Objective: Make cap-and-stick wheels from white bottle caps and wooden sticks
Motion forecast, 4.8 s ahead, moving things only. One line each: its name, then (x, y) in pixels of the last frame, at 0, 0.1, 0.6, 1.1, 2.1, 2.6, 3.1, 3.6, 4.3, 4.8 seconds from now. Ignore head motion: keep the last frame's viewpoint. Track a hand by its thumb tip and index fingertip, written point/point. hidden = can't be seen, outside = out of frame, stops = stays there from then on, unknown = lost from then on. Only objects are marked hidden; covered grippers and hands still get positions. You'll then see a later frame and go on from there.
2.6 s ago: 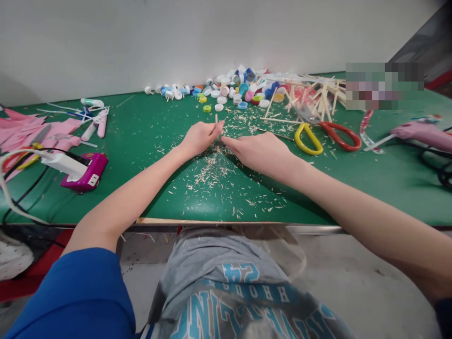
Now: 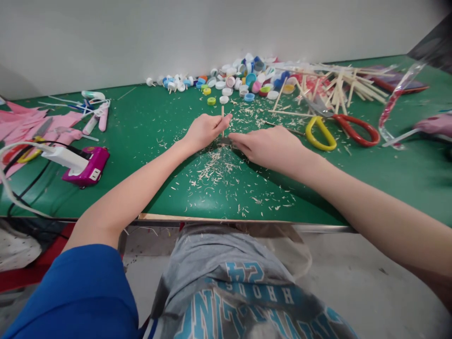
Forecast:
thin wooden stick: (222, 121) (223, 122) (222, 124) (222, 124) (223, 124) (223, 124) (224, 126) (218, 123) (224, 129) (230, 126)
left hand: (233, 112)/(216, 134) (234, 113)/(215, 132) (233, 115)/(214, 134) (234, 113)/(215, 135) (233, 114)/(215, 134) (233, 112)/(215, 134) (234, 113)/(217, 135) (228, 104)/(215, 128) (232, 115)/(224, 136) (240, 110)/(228, 137)
right hand: (237, 144)/(235, 141) (237, 144)/(235, 142) (237, 144)/(234, 143) (236, 145)/(235, 145) (237, 144)/(236, 145) (237, 147)/(234, 147) (239, 149)/(237, 149) (236, 149)/(237, 151) (240, 143)/(233, 142) (249, 151)/(234, 144)

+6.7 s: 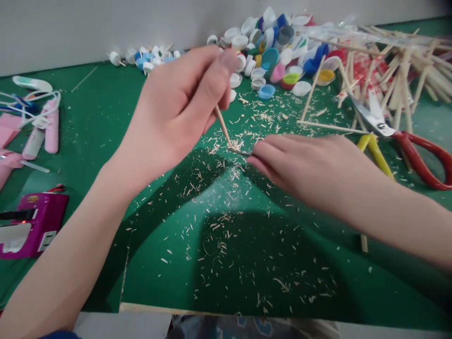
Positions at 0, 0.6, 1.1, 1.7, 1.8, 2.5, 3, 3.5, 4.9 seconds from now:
thin wooden stick: (220, 118) (209, 98) (233, 143) (237, 167) (235, 168) (231, 168) (234, 165) (235, 168) (215, 89)
red and black utility knife: (249, 157) (276, 134) (254, 209) (254, 179) (268, 183) (263, 184) (268, 185) (268, 188) (210, 264)
right hand: (251, 165)/(262, 168) (263, 104)/(244, 127) (261, 208)/(268, 213) (287, 185)/(253, 176) (291, 184)/(248, 175) (289, 189)/(244, 177) (294, 193)/(247, 175) (296, 197)/(248, 178) (170, 249)/(179, 269)

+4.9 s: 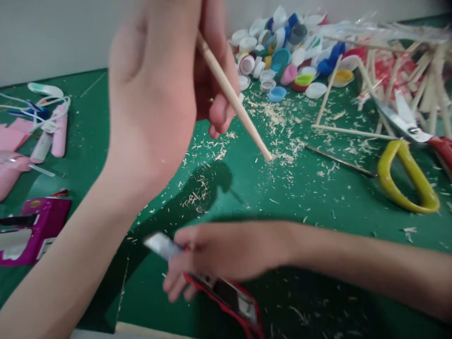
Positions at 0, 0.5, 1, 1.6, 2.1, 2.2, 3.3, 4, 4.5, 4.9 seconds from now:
thin wooden stick: hidden hidden (225, 175) (224, 183) (222, 186) (222, 186) (222, 188) (223, 187) (224, 182) (223, 183)
red and black utility knife: (215, 287) (300, 201) (240, 222) (240, 184) (239, 185) (240, 185) (237, 188) (236, 194) stops
right hand: (171, 267)/(180, 291) (216, 151)/(219, 185) (251, 227)/(254, 225) (269, 191)/(261, 196) (267, 195)/(255, 193) (270, 195)/(254, 193) (276, 195)/(252, 191) (282, 198)/(255, 198) (282, 204)/(256, 200) (282, 206)/(254, 201)

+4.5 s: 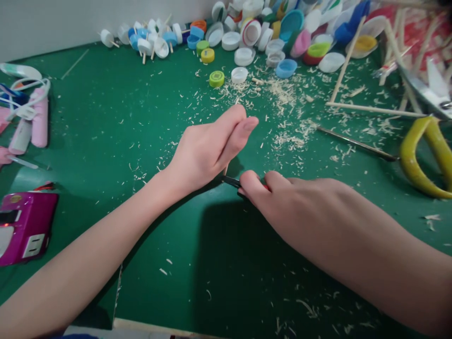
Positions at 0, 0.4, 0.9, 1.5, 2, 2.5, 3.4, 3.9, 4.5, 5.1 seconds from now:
red and black utility knife: (239, 186) (239, 186) (241, 188) (241, 177) (238, 175) (239, 178) (236, 176) (234, 177) (241, 184) (240, 183)
left hand: (259, 120)/(236, 145) (258, 121)/(237, 144) (255, 119)/(237, 143) (249, 106)/(239, 140) (253, 110)/(237, 139) (251, 112)/(237, 140) (254, 111)/(245, 132) (255, 115)/(238, 140) (257, 117)/(235, 143) (253, 114)/(232, 142)
right hand: (292, 193)/(261, 189) (292, 195)/(259, 190) (294, 203)/(257, 191) (297, 186)/(261, 180) (285, 183)/(258, 183) (286, 189)/(256, 180) (282, 185)/(254, 180) (278, 185)/(254, 185) (281, 192)/(260, 192) (276, 195)/(261, 188)

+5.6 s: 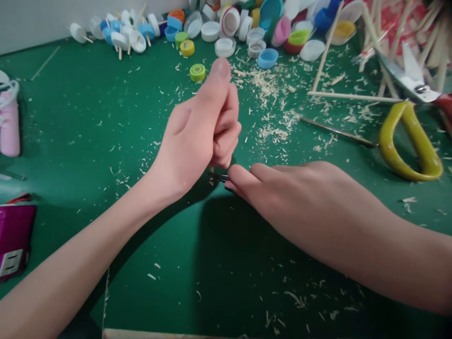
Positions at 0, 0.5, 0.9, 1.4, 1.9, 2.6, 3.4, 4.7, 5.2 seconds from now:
left hand: (218, 59)/(217, 129) (261, 43)/(216, 132) unknown
right hand: (267, 186)/(248, 187) (270, 180)/(245, 176) (264, 186)/(244, 185) (279, 190)/(247, 184) (279, 192)/(249, 187) (280, 178)/(250, 182) (270, 177)/(248, 178) (271, 174)/(248, 176) (272, 178)/(244, 179)

